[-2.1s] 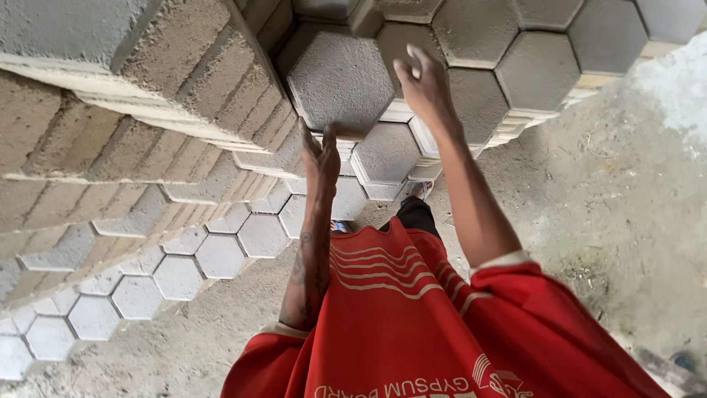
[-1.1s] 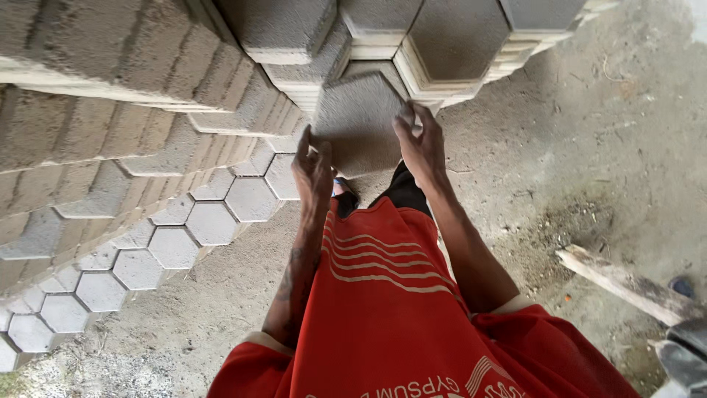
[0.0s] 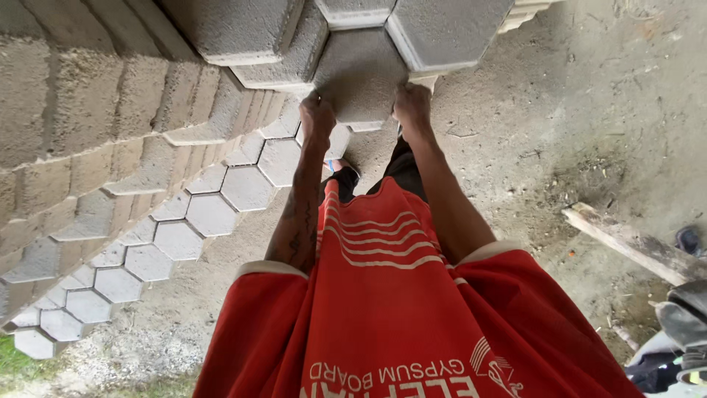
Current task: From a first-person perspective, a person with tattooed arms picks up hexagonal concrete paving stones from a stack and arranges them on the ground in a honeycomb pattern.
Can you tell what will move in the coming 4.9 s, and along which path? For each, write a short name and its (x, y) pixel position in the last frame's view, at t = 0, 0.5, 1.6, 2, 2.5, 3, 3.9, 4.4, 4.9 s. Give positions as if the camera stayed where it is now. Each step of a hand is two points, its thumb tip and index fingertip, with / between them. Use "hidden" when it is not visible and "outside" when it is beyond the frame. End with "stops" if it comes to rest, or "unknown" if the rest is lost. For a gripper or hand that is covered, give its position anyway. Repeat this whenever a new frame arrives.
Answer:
gray hexagonal concrete paver: (360, 76) (360, 81) (357, 99) (357, 99) (357, 99) (357, 99) hidden hidden hidden
gray hexagonal concrete paver: (243, 17) (243, 17) (251, 28) (254, 33) (282, 59) (294, 70) (370, 106) (365, 77) (364, 78)
left hand: (326, 101)/(333, 101) (329, 112)/(321, 98) (242, 167)/(245, 144) (253, 115)/(254, 112) (256, 106)/(249, 95) (256, 111)/(241, 91) (335, 134)/(340, 133) (327, 102)/(336, 105) (345, 120)/(318, 92)

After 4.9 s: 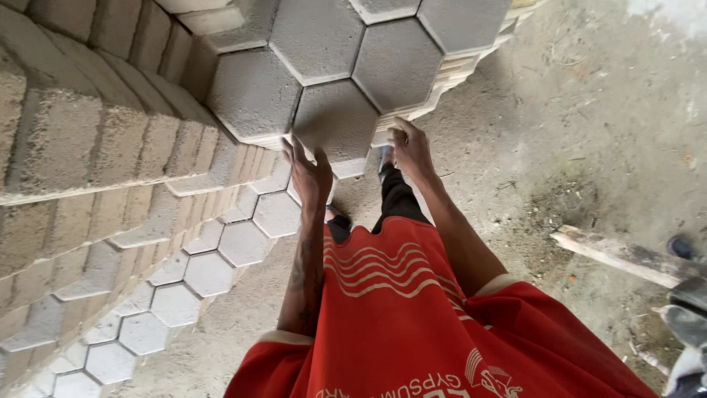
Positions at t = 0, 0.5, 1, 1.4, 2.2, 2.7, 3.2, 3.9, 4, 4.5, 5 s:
left hand: (319, 153)/(295, 134) (343, 46)/(343, 38) outside outside outside (371, 11)/(363, 13) outside (401, 19)/(361, 4) (403, 21)/outside outside outside
right hand: (395, 130)/(396, 115) (424, 29)/(414, 23) outside outside outside outside outside outside outside outside outside

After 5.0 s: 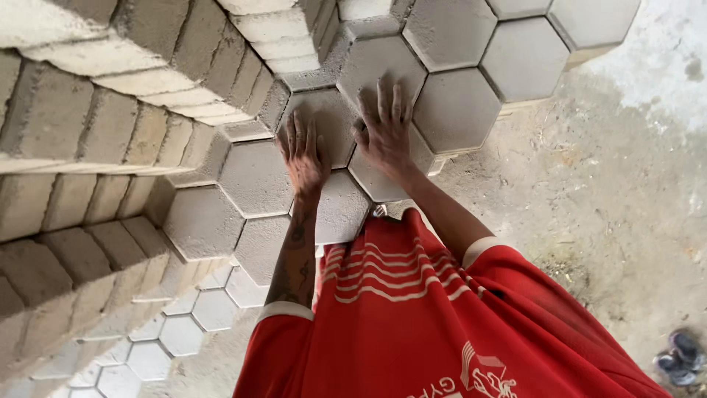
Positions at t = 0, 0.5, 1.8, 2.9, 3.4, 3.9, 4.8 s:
left hand: (320, 141)/(312, 121) (321, 143)/(308, 122) (389, 77)/(373, 66) (474, 10)/outside outside outside outside
right hand: (352, 133)/(357, 99) (352, 132)/(358, 102) (475, 31)/outside outside outside outside outside

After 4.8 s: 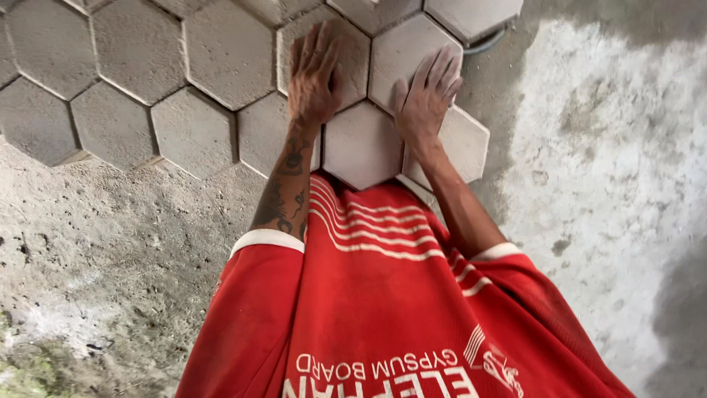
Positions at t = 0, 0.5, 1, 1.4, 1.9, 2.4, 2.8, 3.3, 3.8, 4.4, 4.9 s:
left hand: (337, 66)/(339, 38) (282, 77)/(250, 47) (151, 113)/(128, 87) (133, 128)/(116, 104) (129, 131)/(111, 106) (131, 130)/(114, 106) (119, 123)/(105, 100) (94, 116)/(79, 93) (92, 111)/(73, 89) (85, 111)/(69, 88) (87, 112)/(68, 87)
right hand: (401, 81)/(432, 54) (357, 114)/(387, 88) (208, 106)/(224, 71) (166, 95)/(180, 50) (149, 76)/(168, 37) (148, 94)/(174, 73) (128, 116)/(131, 72) (120, 93)/(145, 51) (102, 111)/(95, 63) (81, 44)/(98, 49) (21, 15)/outside

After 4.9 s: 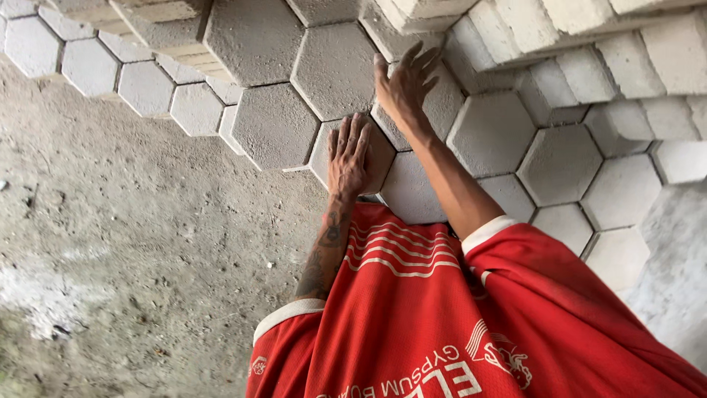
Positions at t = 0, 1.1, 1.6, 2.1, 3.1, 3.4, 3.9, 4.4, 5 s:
right hand: (374, 58)/(415, 39) (416, 173)/(423, 160) (408, 197)/(424, 185) (409, 209)/(427, 194) (340, 113)/(371, 92) (337, 115)/(366, 104) (377, 65)/(423, 61) (377, 55)/(385, 44) (405, 92)/(409, 79)

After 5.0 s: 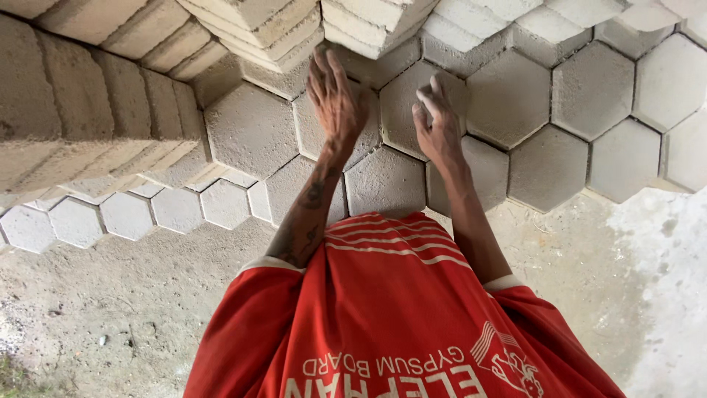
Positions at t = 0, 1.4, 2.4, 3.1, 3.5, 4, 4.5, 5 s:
left hand: (371, 77)/(327, 51) (393, 88)/(389, 59) (370, 95)/(353, 58) (349, 101)/(352, 57) (367, 97)/(354, 58) (388, 97)/(390, 70) (388, 100)/(390, 74) (388, 108)/(390, 80)
right hand: (418, 106)/(415, 92) (416, 77)/(432, 49) (395, 97)/(405, 71) (399, 78)/(408, 67) (410, 82)/(428, 55) (431, 64)/(433, 27) (437, 64)/(431, 35) (400, 147)/(421, 116)

